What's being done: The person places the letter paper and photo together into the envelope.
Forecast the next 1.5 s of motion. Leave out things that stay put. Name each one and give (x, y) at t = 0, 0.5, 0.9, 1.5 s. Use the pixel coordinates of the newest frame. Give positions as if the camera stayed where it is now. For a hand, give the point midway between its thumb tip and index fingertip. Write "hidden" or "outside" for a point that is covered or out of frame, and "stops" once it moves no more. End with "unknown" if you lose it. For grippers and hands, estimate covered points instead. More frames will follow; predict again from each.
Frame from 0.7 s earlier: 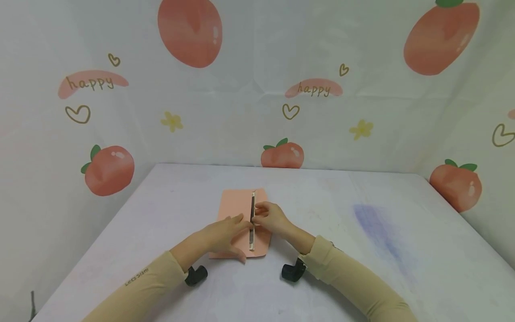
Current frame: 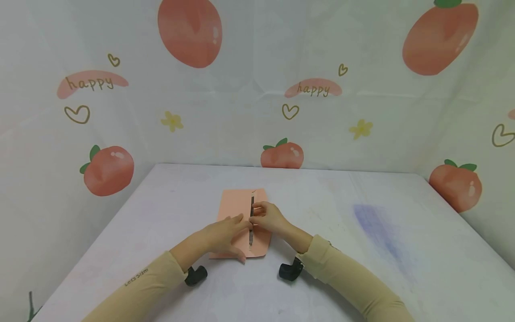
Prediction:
right hand: (248, 214) (247, 214) (247, 215) (258, 210)

